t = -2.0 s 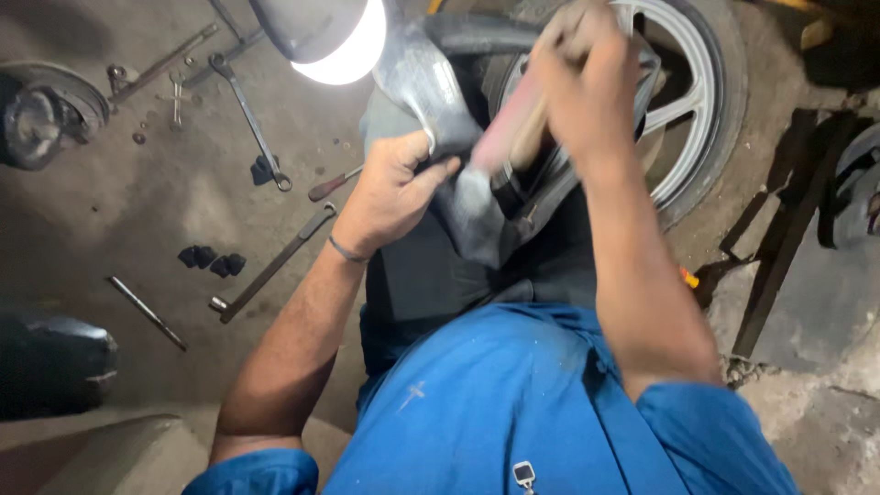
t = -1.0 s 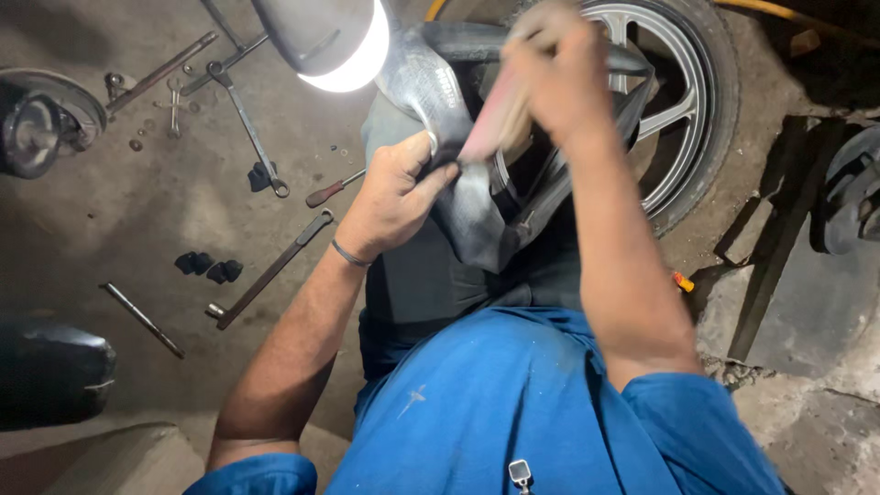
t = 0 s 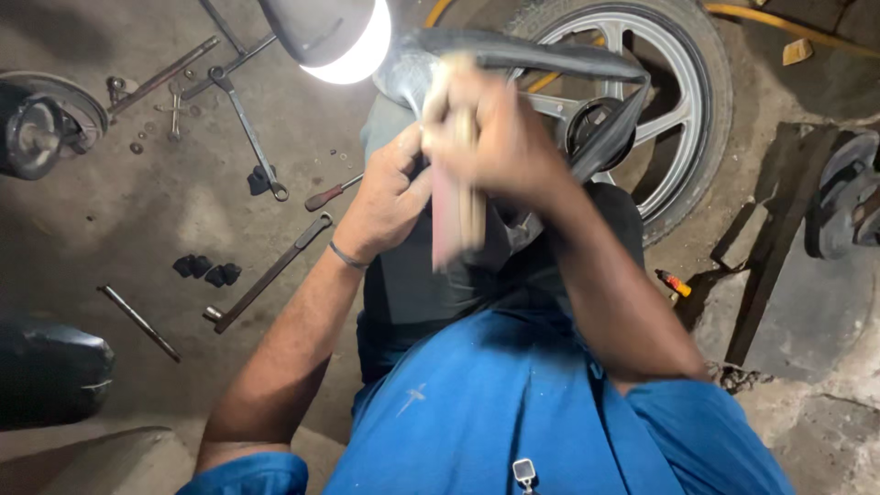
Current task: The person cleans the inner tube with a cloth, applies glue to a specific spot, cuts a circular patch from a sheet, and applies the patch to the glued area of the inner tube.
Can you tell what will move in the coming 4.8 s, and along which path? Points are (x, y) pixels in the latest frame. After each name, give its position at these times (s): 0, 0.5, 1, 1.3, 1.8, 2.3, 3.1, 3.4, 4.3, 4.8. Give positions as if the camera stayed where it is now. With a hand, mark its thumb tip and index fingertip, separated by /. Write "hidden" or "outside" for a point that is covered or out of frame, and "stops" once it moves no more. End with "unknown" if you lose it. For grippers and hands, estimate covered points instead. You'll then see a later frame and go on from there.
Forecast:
grey rubber inner tube: (413, 88) (426, 144) (446, 157) (452, 160) (444, 143) (439, 136) (456, 162) (445, 162) (427, 116) (429, 128)
wooden block with pink sandpaper: (458, 179) (482, 197) (509, 100) (511, 86) (493, 169) (478, 131) (521, 82) (551, 101) (470, 190) (463, 135)
left hand: (445, 171)/(455, 136) (436, 163)/(437, 155) (442, 162)/(447, 153) (445, 164)/(452, 153) (445, 161)/(450, 151) (437, 174)/(448, 149) (449, 167)/(452, 155) (436, 174)/(445, 148) (436, 176)/(436, 163) (432, 172)/(429, 163)
right hand: (472, 99)/(486, 90) (482, 172)/(486, 165) (508, 22)/(509, 37) (510, 38)/(510, 42) (516, 126)/(499, 108) (485, 85)/(488, 83) (523, 55)/(527, 56) (565, 70)/(574, 80) (502, 89)/(512, 88) (462, 75)/(465, 77)

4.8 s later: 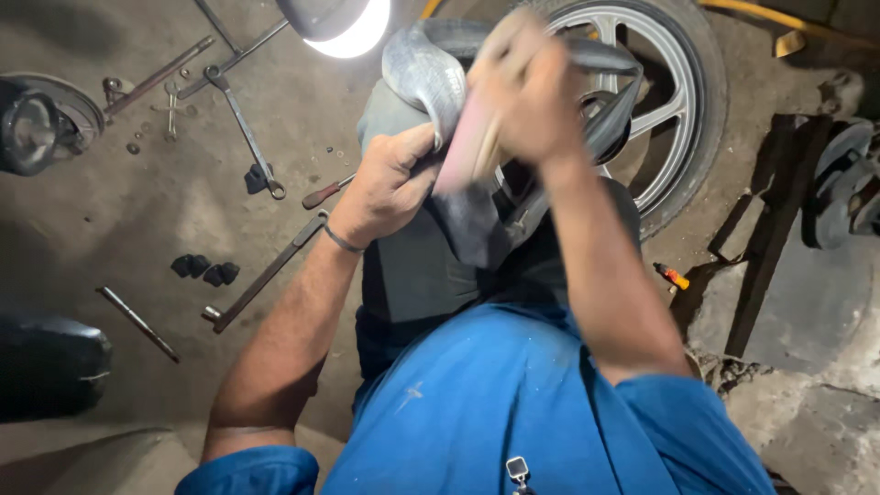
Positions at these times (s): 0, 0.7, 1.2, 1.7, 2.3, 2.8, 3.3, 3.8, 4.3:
grey rubber inner tube: (443, 113) (426, 82) (485, 159) (512, 153) (478, 112) (473, 107) (478, 149) (489, 144) (489, 116)
wooden block with pink sandpaper: (478, 121) (458, 163) (544, 101) (546, 269) (499, 230) (486, 247) (486, 247) (537, 227) (509, 225)
left hand: (443, 159)/(441, 149) (436, 156)/(427, 152) (467, 178)/(446, 172) (515, 163)/(500, 158) (499, 154)/(461, 108) (475, 156)/(451, 142) (494, 108)/(475, 111) (446, 93)/(491, 97) (486, 120)/(503, 109)
right hand: (482, 59)/(484, 61) (460, 108)/(466, 102) (545, 51)/(554, 50) (532, 212)/(528, 217) (482, 210)/(498, 207) (480, 222)/(468, 204) (471, 217)/(474, 203) (527, 193)/(520, 185) (500, 171)/(503, 185)

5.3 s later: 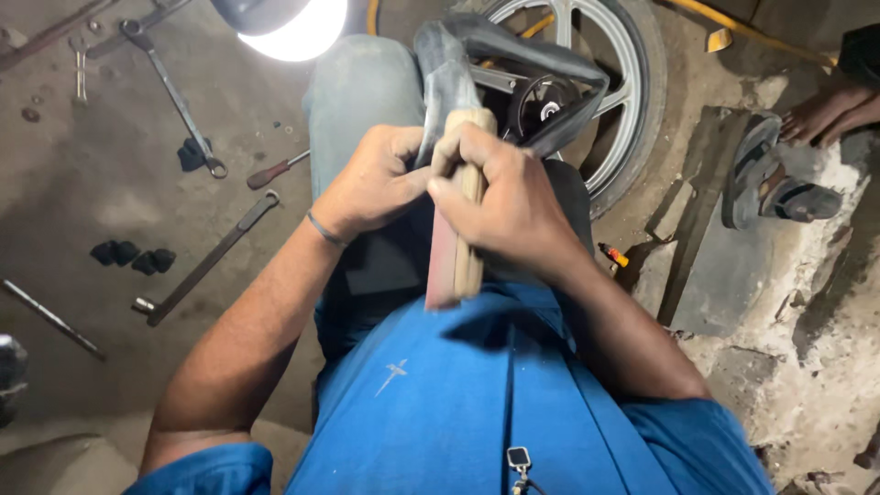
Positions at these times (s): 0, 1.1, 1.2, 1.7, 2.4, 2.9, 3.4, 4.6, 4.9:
grey rubber inner tube: (443, 99) (442, 112) (442, 135) (448, 139) (455, 139) (440, 131) (455, 151) (461, 145) (469, 152)
wooden block with pink sandpaper: (455, 213) (471, 208) (486, 123) (519, 94) (544, 74) (472, 165) (524, 83) (508, 127) (532, 77)
left hand: (448, 167)/(454, 162) (446, 172)/(458, 157) (443, 171)/(458, 157) (440, 166)/(460, 143) (444, 170)/(469, 140) (448, 173)/(466, 151) (444, 173)/(461, 154) (451, 174)/(471, 131) (451, 176)/(475, 144)
right hand: (461, 116)/(465, 103) (478, 108)/(491, 98) (495, 73)/(502, 70) outside/(545, 12) (569, 22)/(581, 37) (466, 94)/(475, 87) (540, 31)/(535, 36) (515, 28)/(524, 41) (545, 11)/(557, 39)

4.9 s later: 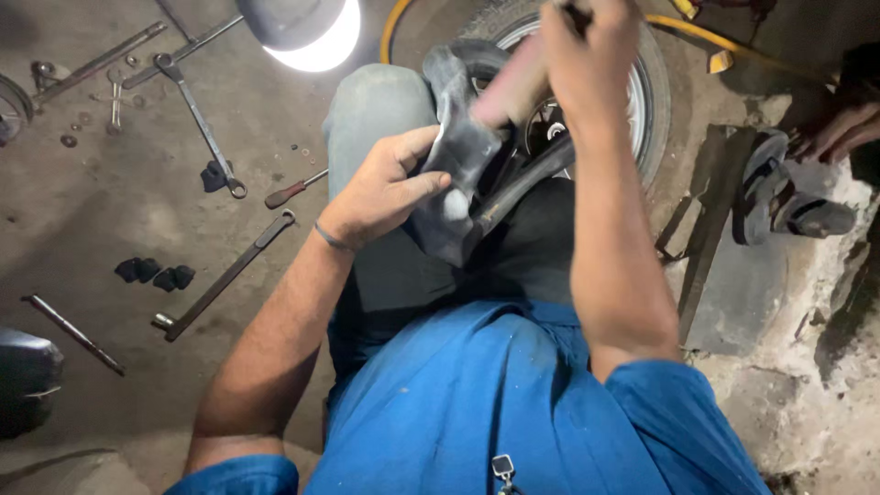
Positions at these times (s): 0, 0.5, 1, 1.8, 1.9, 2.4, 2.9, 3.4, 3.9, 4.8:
grey rubber inner tube: (462, 158) (442, 111) (445, 135) (454, 162) (442, 140) (437, 138) (411, 168) (447, 74) (462, 166) (473, 128)
wooden block with pink sandpaper: (520, 80) (470, 193) (479, 128) (504, 107) (476, 185) (455, 178) (455, 153) (452, 210) (497, 93) (648, 271)
left hand: (446, 182)/(467, 150) (445, 182)/(466, 153) (444, 180)/(439, 174) (445, 179)/(434, 175) (441, 178)/(444, 169) (423, 199)/(445, 174) (407, 218)/(412, 209) (432, 168)/(448, 132) (439, 189)/(461, 144) (426, 119)/(433, 94)
right hand: (527, 15)/(542, 41) (485, 85)/(500, 82) (491, 72)/(496, 71) (504, 50)/(509, 60) (472, 110)/(483, 117) (480, 107)/(492, 109) (461, 102)/(465, 94) (437, 148)/(439, 140) (510, 43)/(514, 38) (662, 274)/(667, 271)

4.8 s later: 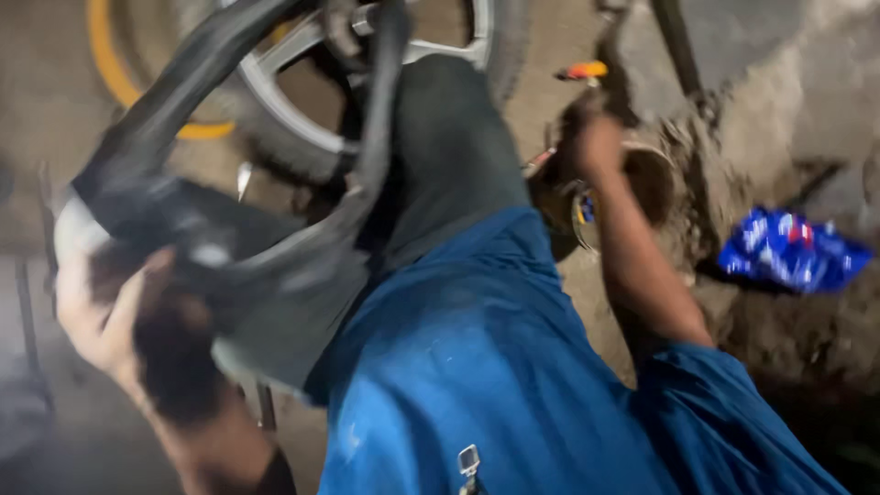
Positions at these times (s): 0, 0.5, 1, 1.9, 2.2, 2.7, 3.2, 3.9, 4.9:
grey rubber inner tube: (199, 241) (164, 247) (95, 281) (174, 404) (174, 404) (174, 404) (174, 404) (120, 358) (156, 358)
wooden block with pink sandpaper: (567, 138) (541, 154) hidden hidden hidden hidden hidden hidden hidden
yellow and red glue tube: (583, 70) hidden hidden (482, 207) (494, 183) (446, 231) (451, 246) (505, 83) (416, 59)
left hand: (160, 256)/(142, 228) (105, 263)/(88, 254) (92, 307)/(65, 284) (448, 329)/(431, 314) (464, 323)/(446, 301) (431, 384)/(409, 334) (419, 383)/(392, 331) (85, 349)/(10, 319) (145, 340)/(77, 281)
right hand: (580, 133)/(583, 126) (541, 99)/(556, 94) (558, 78)/(572, 75) (480, 218)/(504, 247) (474, 245)/(480, 247) (443, 330)/(431, 331) (429, 318)/(428, 314) (477, 173)/(455, 165) (336, 180)/(317, 170)

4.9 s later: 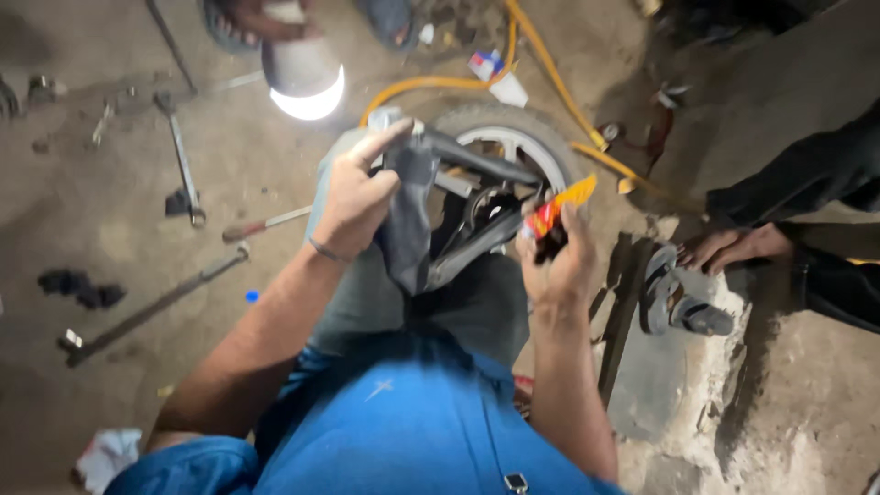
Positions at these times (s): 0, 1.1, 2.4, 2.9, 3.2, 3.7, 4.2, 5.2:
yellow and red glue tube: (561, 206) (451, 131) hidden hidden hidden hidden hidden hidden
left hand: (391, 181)/(412, 127) (380, 181)/(399, 125) (375, 180)/(393, 119) (376, 182)/(394, 118) (377, 182)/(395, 118) (382, 183)/(372, 98) (377, 182)/(366, 98) (379, 182)/(384, 128)
right hand: (572, 207)/(555, 196) (438, 135)/(441, 128) (407, 156)/(422, 182) (404, 152)/(414, 154) (404, 165)/(412, 150) (399, 150)/(409, 156) (420, 147)/(407, 147) (391, 154)/(399, 150)

